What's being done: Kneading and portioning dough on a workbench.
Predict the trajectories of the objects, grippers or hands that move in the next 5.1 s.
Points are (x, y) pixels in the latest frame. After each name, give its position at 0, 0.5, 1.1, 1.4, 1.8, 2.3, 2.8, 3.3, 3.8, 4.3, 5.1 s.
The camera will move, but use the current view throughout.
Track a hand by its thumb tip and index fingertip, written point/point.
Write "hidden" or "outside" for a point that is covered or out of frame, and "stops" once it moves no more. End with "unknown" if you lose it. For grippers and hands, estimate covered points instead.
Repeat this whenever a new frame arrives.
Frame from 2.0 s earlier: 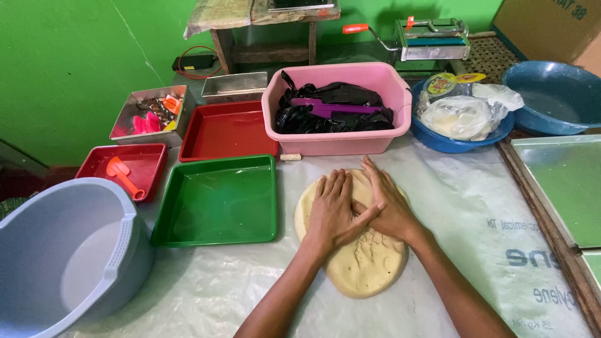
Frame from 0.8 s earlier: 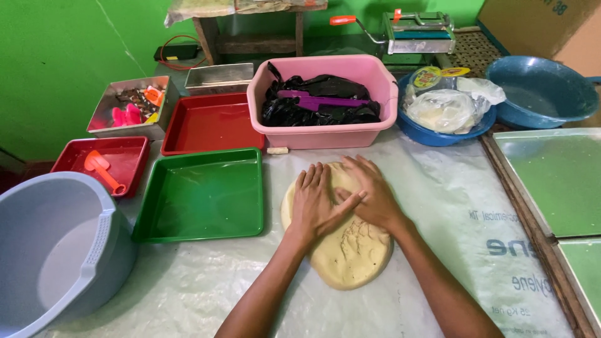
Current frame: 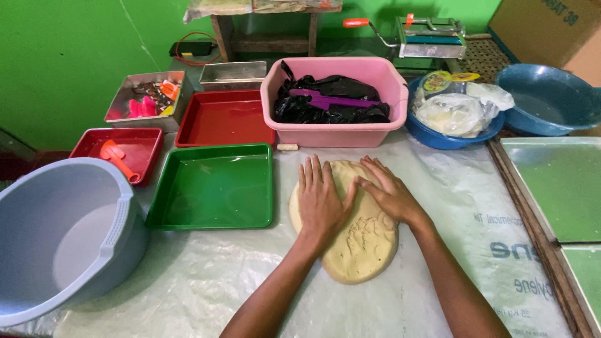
large pale yellow dough mass: (349, 223) (351, 222) (352, 221) (353, 220) (350, 215) (350, 210) (349, 208) (351, 198) (344, 195) stops
left hand: (358, 178)/(328, 163) (349, 190)/(330, 168) (351, 189)/(327, 160) (347, 190)/(329, 167) (365, 304)/(372, 248) (363, 274)/(360, 257) (361, 263)/(356, 241) (350, 232)/(338, 208) (345, 194)/(324, 182) (373, 207)/(352, 165) (355, 196)/(349, 168)
right hand: (362, 185)/(361, 163) (386, 168)/(370, 159) (350, 180)/(351, 162) (344, 186)/(343, 163) (355, 187)/(357, 162) (366, 246)/(355, 217) (371, 265)/(362, 239) (367, 218)/(367, 197) (357, 173)/(352, 161) (362, 172)/(358, 155) (329, 213)/(341, 162)

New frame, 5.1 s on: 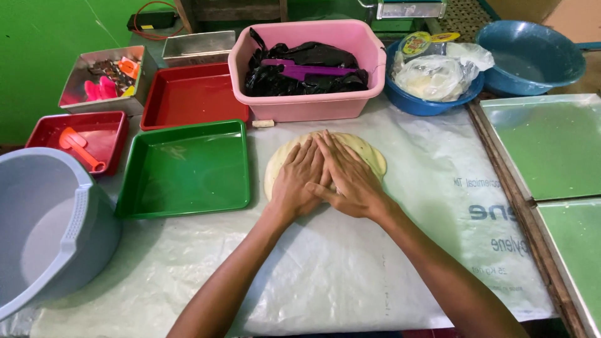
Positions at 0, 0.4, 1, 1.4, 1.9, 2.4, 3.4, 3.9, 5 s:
large pale yellow dough mass: (323, 171) (323, 168) (322, 172) (320, 171) (328, 171) (323, 167) (324, 165) (325, 164) (336, 191)
left hand: (332, 171)/(326, 142) (331, 176)/(323, 144) (365, 162)/(356, 137) (371, 161)/(356, 135) (326, 143)/(327, 130) (327, 205)/(316, 160) (354, 196)/(347, 152) (345, 185)/(339, 149) (323, 189)/(328, 158)
right hand: (306, 190)/(316, 136) (308, 189)/(322, 140) (389, 153)/(381, 147) (371, 155)/(374, 146) (348, 153)/(344, 139) (324, 203)/(326, 157) (360, 166)/(358, 137) (371, 141)/(370, 130) (337, 165)/(332, 152)

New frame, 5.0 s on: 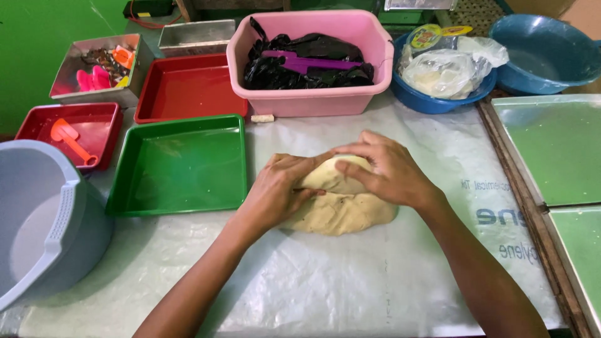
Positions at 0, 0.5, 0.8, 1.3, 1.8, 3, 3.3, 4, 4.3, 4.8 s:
large pale yellow dough mass: (336, 195) (330, 202) (330, 204) (330, 202) (331, 206) (333, 206) (333, 209) (330, 160) (330, 156) (322, 161)
left hand: (322, 193)/(327, 160) (316, 230)/(329, 187) (325, 249)/(330, 196) (326, 162)/(314, 170) (323, 179)/(312, 179) (293, 218)/(273, 183) (298, 214)/(277, 183) (306, 161)/(282, 140) (299, 156)/(279, 130) (359, 157)/(352, 116)
right hand: (338, 168)/(333, 154) (327, 229)/(326, 172) (330, 237)/(326, 182) (323, 180)/(326, 184) (323, 193)/(322, 182) (375, 225)/(379, 187) (363, 221)/(381, 189) (354, 146)/(377, 131) (363, 147)/(381, 135) (367, 126)/(378, 115)

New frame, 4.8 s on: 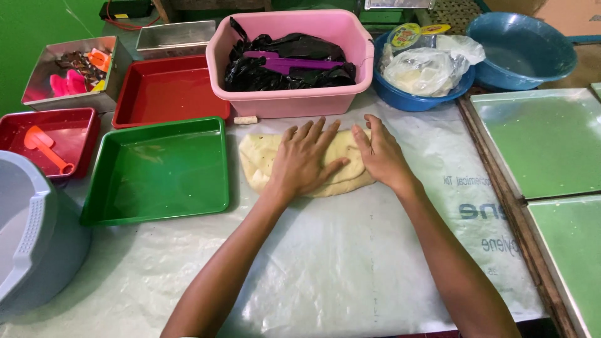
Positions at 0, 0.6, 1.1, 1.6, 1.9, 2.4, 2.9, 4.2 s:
left hand: (346, 160)/(339, 120) (346, 167)/(334, 129) (379, 168)/(360, 125) (380, 161)/(367, 128) (380, 162)/(362, 132) (380, 159)/(359, 133) (380, 158)/(359, 129) (379, 166)/(369, 140)
right hand: (354, 129)/(365, 118) (373, 124)/(368, 133) (366, 141)/(367, 135) (367, 146)/(369, 133) (369, 147)/(368, 134) (369, 144)/(364, 135) (370, 142)/(368, 132) (378, 160)/(373, 147)

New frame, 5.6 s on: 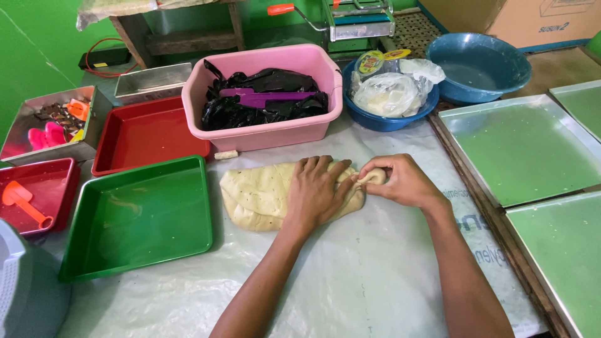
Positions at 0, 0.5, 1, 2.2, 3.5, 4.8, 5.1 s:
small piece of dough: (373, 177) (362, 171) (301, 177) stops
left hand: (354, 177)/(350, 163) (329, 156)/(333, 141) (326, 162)/(333, 160) (304, 154)/(317, 169) (310, 156)/(321, 171) (314, 161)/(323, 176) (316, 163)/(323, 177)
right hand: (367, 190)/(362, 179) (376, 178)/(361, 157) (313, 193)/(315, 150) (360, 183)/(360, 178) (356, 186)/(353, 171) (354, 179)/(349, 168) (354, 177)/(351, 167)

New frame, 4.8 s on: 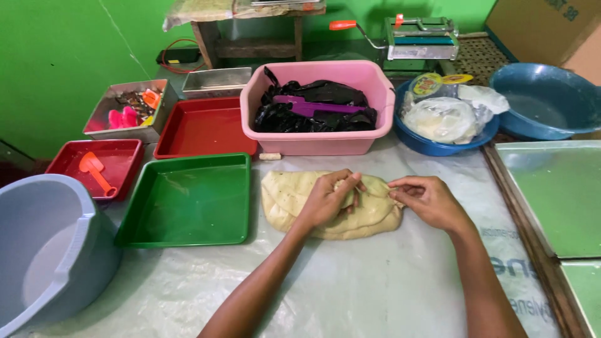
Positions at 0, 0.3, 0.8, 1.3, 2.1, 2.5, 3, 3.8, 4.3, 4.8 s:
left hand: (356, 175)/(362, 191) (357, 177)/(362, 192) (358, 176)/(361, 191) (354, 172)/(360, 187) (361, 183)/(365, 178) (348, 178)/(354, 177) (360, 197)/(356, 154) (347, 172)/(362, 177) (365, 190)/(354, 193) (333, 153)/(365, 167)
right hand: (391, 198)/(388, 187) (392, 196)/(391, 186) (395, 206)/(391, 190) (421, 198)/(414, 188) (360, 194)/(366, 166) (366, 191)/(364, 173) (366, 195)/(359, 178) (364, 196)/(359, 184) (368, 191)/(361, 185) (333, 191)/(335, 170)

